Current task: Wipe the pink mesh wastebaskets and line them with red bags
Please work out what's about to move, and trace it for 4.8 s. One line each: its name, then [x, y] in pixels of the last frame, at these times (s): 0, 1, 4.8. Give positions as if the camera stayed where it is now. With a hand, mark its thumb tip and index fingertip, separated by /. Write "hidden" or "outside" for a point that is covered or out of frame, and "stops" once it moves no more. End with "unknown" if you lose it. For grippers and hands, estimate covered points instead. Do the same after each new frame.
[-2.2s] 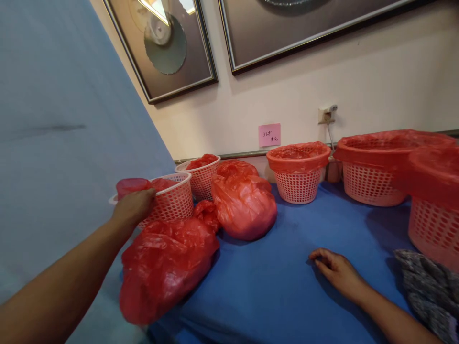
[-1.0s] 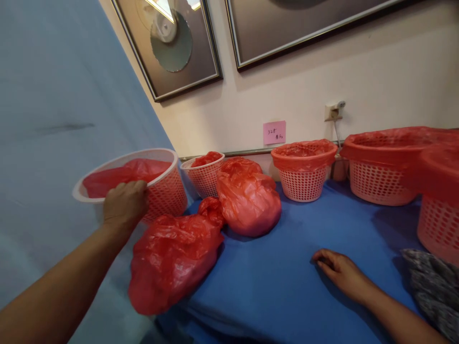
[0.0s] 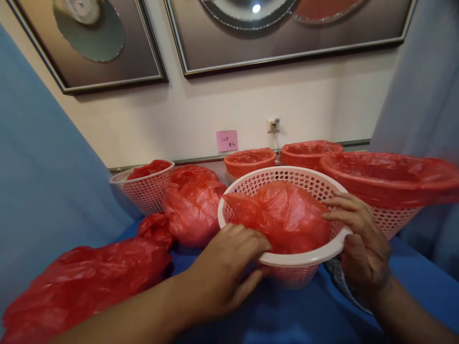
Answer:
pink mesh wastebasket: [285, 227] [278, 233] [270, 233]
filled red plastic bag: [285, 218] [279, 189] [115, 211]
left hand: [262, 264]/[271, 251] [283, 174]/[284, 176] unknown
right hand: [346, 233]/[327, 223] [283, 207]/[283, 171] [280, 255]/[281, 245]

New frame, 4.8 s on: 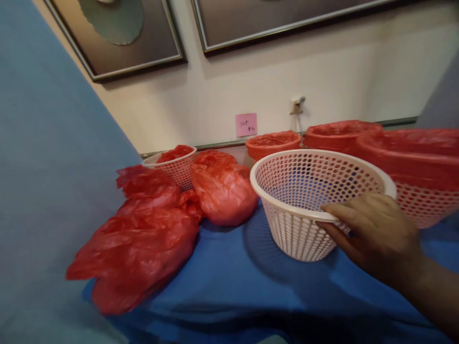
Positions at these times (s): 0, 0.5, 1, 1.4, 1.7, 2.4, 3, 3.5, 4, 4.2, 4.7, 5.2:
pink mesh wastebasket: [312, 203] [317, 201] [308, 202] [304, 206] [310, 206] [309, 215] [309, 207] [303, 196] [294, 192] [299, 191] [293, 188] [289, 190]
plump red plastic bag: [226, 193] [226, 193] [226, 193] [226, 193] [226, 193] [226, 187] [221, 191] [217, 190] stops
gray speckled cleaning cloth: [388, 241] [388, 241] [388, 241] [388, 241] [388, 241] [388, 241] [388, 241] [388, 241] [385, 215] [345, 192] [299, 202] [346, 183]
right hand: [324, 222]/[325, 213] [327, 211]/[319, 205] [273, 277]/[272, 266] [256, 298]/[259, 298] [304, 247]/[298, 224] [299, 216]/[295, 190] [290, 209]/[290, 184] [347, 223]/[350, 201] [383, 219]/[396, 203] [346, 203]/[353, 180] [301, 225]/[294, 216] [339, 184]/[343, 173]

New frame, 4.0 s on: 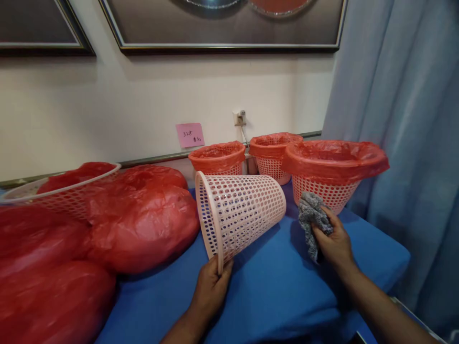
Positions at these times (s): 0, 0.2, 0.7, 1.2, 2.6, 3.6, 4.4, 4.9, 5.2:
gray speckled cleaning cloth: [313, 220] [276, 210] [239, 228] [282, 196] [242, 234] [289, 196] [289, 196] [267, 209] [285, 199]
left hand: [236, 261]/[237, 250] [242, 245]/[231, 218] [237, 256]/[243, 249] [240, 251]/[244, 234] [239, 253]/[240, 233] [245, 254]/[254, 239] [239, 251]/[243, 237] [243, 253]/[251, 236] [245, 253]/[257, 235]
right hand: [313, 223]/[319, 207] [281, 219]/[282, 197] [244, 253]/[234, 247] [278, 197]/[279, 186] [260, 254]/[248, 247] [287, 201]/[287, 190] [287, 202]/[289, 192] [273, 222]/[267, 213] [285, 201]/[285, 192]

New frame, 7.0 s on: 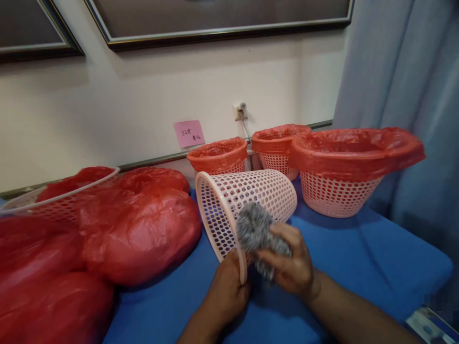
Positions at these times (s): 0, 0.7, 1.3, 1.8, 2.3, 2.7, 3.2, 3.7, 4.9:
pink mesh wastebasket: [244, 210] [241, 208] [238, 209] [242, 209] [244, 205] [240, 209] [240, 211] [246, 199] [242, 213]
gray speckled cleaning cloth: [258, 234] [252, 247] [292, 204] [299, 203] [254, 245] [300, 205] [272, 216] [240, 240] [263, 218]
left hand: [249, 276]/[264, 249] [252, 265]/[252, 242] [239, 269]/[251, 246] [240, 271]/[260, 249] [251, 262]/[248, 238] [244, 266]/[251, 259] [246, 273]/[260, 252] [247, 266]/[257, 253] [237, 261]/[239, 238]
right hand: [272, 255]/[257, 254] [271, 276]/[251, 268] [292, 210]/[290, 197] [297, 208]/[297, 196] [272, 273]/[253, 268] [298, 205]/[299, 196] [283, 234]/[272, 222] [251, 270]/[240, 249] [270, 232]/[265, 217]

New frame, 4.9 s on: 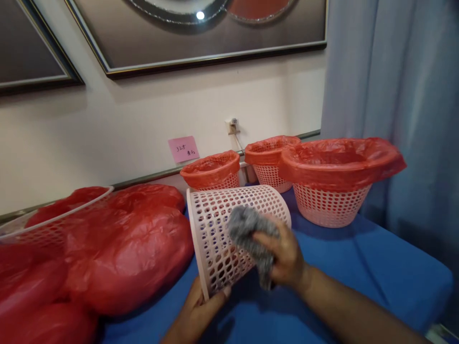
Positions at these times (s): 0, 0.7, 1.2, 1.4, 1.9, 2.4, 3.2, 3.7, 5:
pink mesh wastebasket: [233, 231] [223, 235] [225, 228] [226, 226] [222, 230] [222, 230] [226, 228] [231, 221] [224, 223]
gray speckled cleaning cloth: [252, 237] [258, 233] [237, 269] [238, 265] [274, 213] [274, 211] [280, 213] [234, 265] [245, 248]
left hand: [227, 285]/[230, 259] [238, 296]/[250, 268] unknown
right hand: [260, 252]/[253, 236] [264, 247]/[257, 231] [256, 304]/[236, 282] [257, 281]/[244, 264] [272, 214]/[272, 198] [266, 216]/[281, 194] [279, 211]/[280, 193] [255, 282]/[236, 267] [260, 262]/[249, 233]

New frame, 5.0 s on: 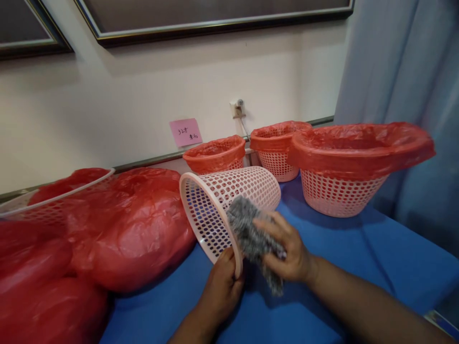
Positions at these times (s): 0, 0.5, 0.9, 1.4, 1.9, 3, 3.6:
gray speckled cleaning cloth: [252, 233] [271, 209] [265, 213] [291, 202] [251, 245] [266, 216] [254, 247]
left hand: [247, 269]/[255, 252] [237, 265]/[242, 244] [247, 271]/[249, 243] [248, 266]/[254, 243] [251, 271]/[256, 254] [247, 269]/[258, 245] [248, 267]/[255, 248]
right hand: [267, 247]/[257, 218] [280, 217]/[274, 196] [275, 224]/[269, 198] [291, 196]/[291, 183] [268, 270]/[249, 246] [277, 225]/[269, 203] [269, 267]/[251, 240]

